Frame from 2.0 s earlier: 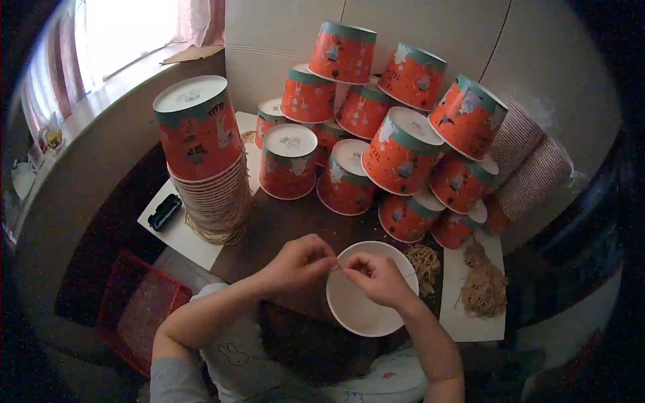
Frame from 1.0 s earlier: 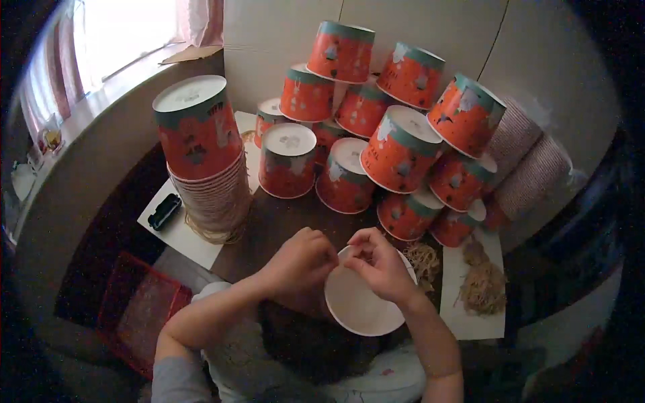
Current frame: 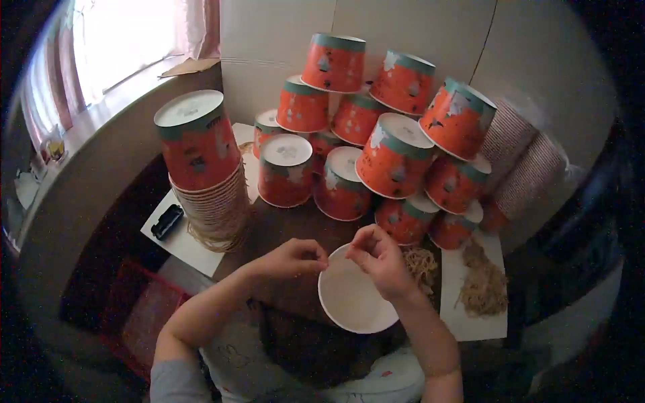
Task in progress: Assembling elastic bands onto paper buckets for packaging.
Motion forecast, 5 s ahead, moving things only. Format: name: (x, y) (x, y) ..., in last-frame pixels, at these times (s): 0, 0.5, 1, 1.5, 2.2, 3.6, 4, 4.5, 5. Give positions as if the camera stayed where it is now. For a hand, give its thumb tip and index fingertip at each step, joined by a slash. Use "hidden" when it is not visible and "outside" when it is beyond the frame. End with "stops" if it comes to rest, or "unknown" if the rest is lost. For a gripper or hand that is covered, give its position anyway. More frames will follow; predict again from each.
orange and green paper bucket: (361, 288) (358, 285) (353, 278) (369, 256) (369, 252) (379, 278) stops
thin tan elastic cord: (338, 259) (435, 240) (418, 240) (399, 250) (358, 277) (375, 282) (374, 284) (371, 283) (368, 282)
left hand: (324, 269)/(326, 264) (325, 258)/(323, 256) (349, 314)/(350, 300) (330, 291)/(344, 279) (353, 281)/(352, 282) (333, 322)/(341, 315) stops
right hand: (347, 252)/(354, 241) (484, 227)/(474, 233) (465, 227)/(450, 220) (413, 250)/(396, 233) (364, 285)/(362, 273) (368, 317)/(364, 312) (368, 319)/(363, 312) stops

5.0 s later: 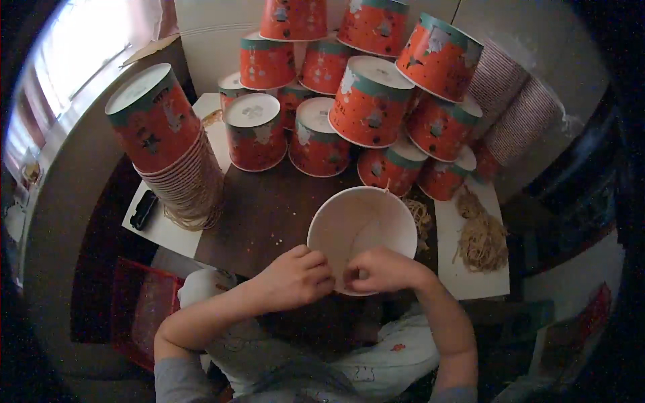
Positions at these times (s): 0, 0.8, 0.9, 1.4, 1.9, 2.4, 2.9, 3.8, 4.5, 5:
orange and green paper bucket: (362, 239) (366, 211) (366, 212) (368, 211) (368, 211) (357, 226) (357, 231) (361, 229) stops
thin tan elastic cord: (354, 244) (350, 246) (347, 248) (341, 249) (339, 249) (350, 233) (344, 239) (341, 242) (334, 258) (334, 253)
left hand: (319, 291)/(324, 284) (318, 258)/(321, 245) (324, 260)/(323, 249) (335, 257)/(335, 245) (334, 255)/(333, 245) (314, 261)/(315, 261) (331, 243)/(337, 232) (336, 247)/(336, 243) (327, 258)/(325, 252) (329, 256)/(322, 248)
right hand: (354, 286)/(347, 278) (350, 258)/(347, 249) (349, 255)/(346, 246) (345, 253)/(342, 243) (345, 253)/(342, 241) (368, 218)/(354, 199) (362, 231)/(343, 213) (353, 239)/(351, 218) (336, 274)/(341, 261) (336, 261)/(340, 247)

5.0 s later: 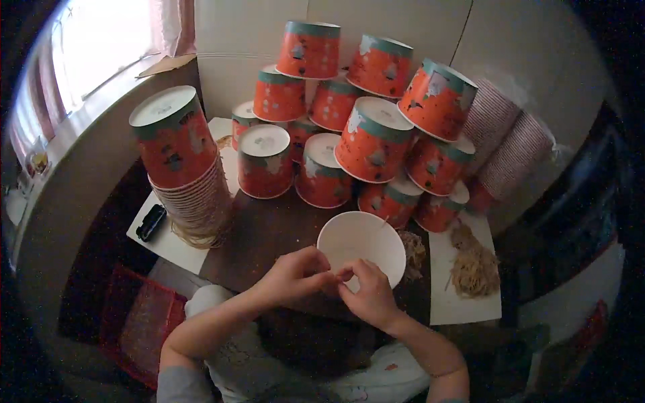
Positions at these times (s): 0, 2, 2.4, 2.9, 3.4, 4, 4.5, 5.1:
left hand: (332, 278)/(326, 271) (325, 281)/(327, 277) (328, 279)/(333, 283) (328, 279)/(332, 283) (334, 287)/(337, 285) (330, 280)/(330, 281) (330, 276)/(330, 276) (328, 268)/(325, 268)

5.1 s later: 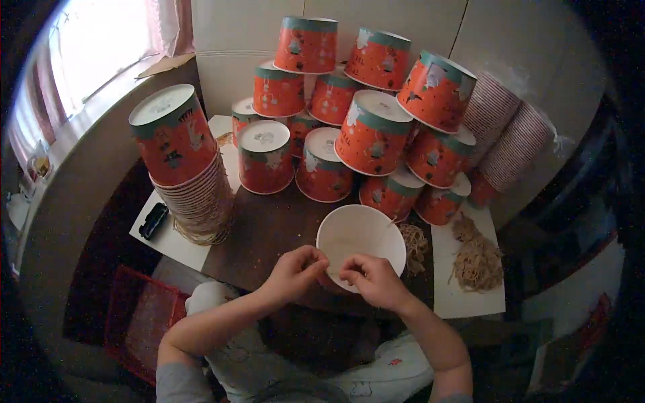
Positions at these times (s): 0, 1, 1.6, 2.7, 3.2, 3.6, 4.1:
orange and green paper bucket: (361, 247) (362, 251) (359, 253) (368, 256) (372, 260) (323, 181) (161, 87)
thin tan elastic cord: (335, 270) (341, 269) (346, 261) (363, 255) (363, 257) (284, 283) (157, 192)
left hand: (327, 262)/(325, 262) (330, 282)/(324, 276) (328, 283)/(326, 274) (327, 279)/(320, 277) (339, 243)/(340, 265) (285, 231)/(282, 229) (133, 126)/(130, 123)
right hand: (342, 273)/(343, 270) (340, 267)/(345, 249) (361, 249)/(365, 234) (385, 220)/(392, 213) (379, 255)/(381, 248) (320, 319)/(308, 315) (171, 189)/(167, 179)

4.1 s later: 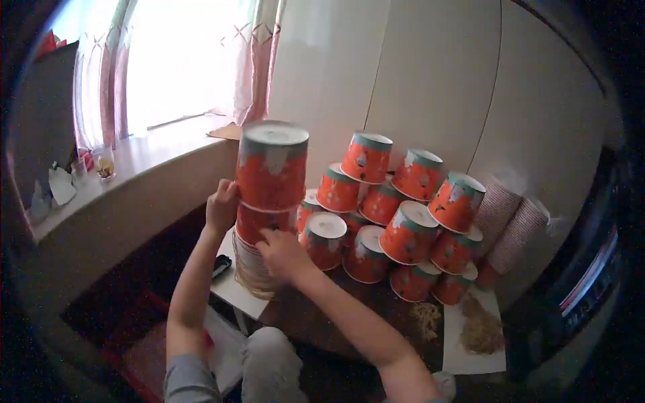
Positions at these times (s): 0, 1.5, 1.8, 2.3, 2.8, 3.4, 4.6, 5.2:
orange and green paper bucket: (272, 167) (269, 203) stops
orange and green paper bucket: (457, 201) (460, 204) (472, 198) (429, 290) (402, 308) (377, 314) (401, 315) (403, 323)
thin tan elastic cord: hidden hidden hidden hidden hidden (425, 320) (397, 313) (386, 335)
left hand: (235, 186)/(234, 183) (457, 201)/(464, 180) (466, 189)/(466, 177) (375, 267)/(376, 270) (358, 285)/(360, 284) (342, 298)/(346, 294) (363, 302)/(361, 296) (371, 329)/(359, 338)
right hand: (266, 246)/(263, 238) (383, 359)/(369, 350) (400, 321)/(402, 310) (459, 294)/(465, 267) (433, 301)/(434, 277) (429, 323)/(425, 318) (393, 314)/(393, 313) (387, 337)/(385, 333)

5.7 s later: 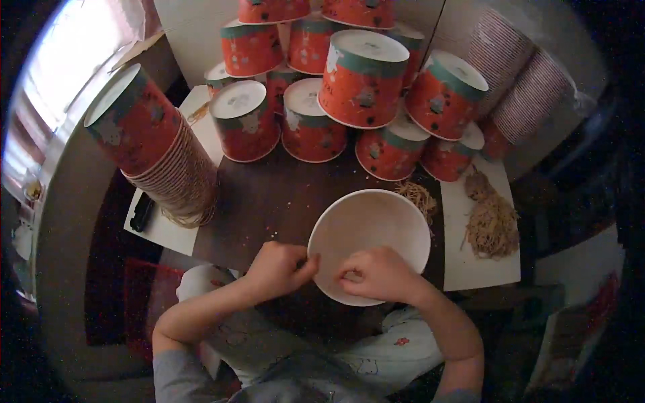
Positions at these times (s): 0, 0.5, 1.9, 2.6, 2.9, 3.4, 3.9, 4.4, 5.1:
orange and green paper bucket: (369, 246) hidden (387, 223) (383, 221) (373, 228) (368, 218) (370, 219) stops
thin tan elastic cord: (338, 279) (340, 281) (351, 253) (354, 247) (347, 251) (373, 224) (349, 231) (334, 227) (345, 216)
right hand: (344, 283)/(339, 276) (346, 285)/(343, 277) (357, 254)/(353, 247) (376, 251)/(372, 237) (375, 246)/(374, 233) (435, 210)/(439, 200) (480, 198)/(483, 188) (348, 245)/(347, 231) (338, 215)/(346, 210)

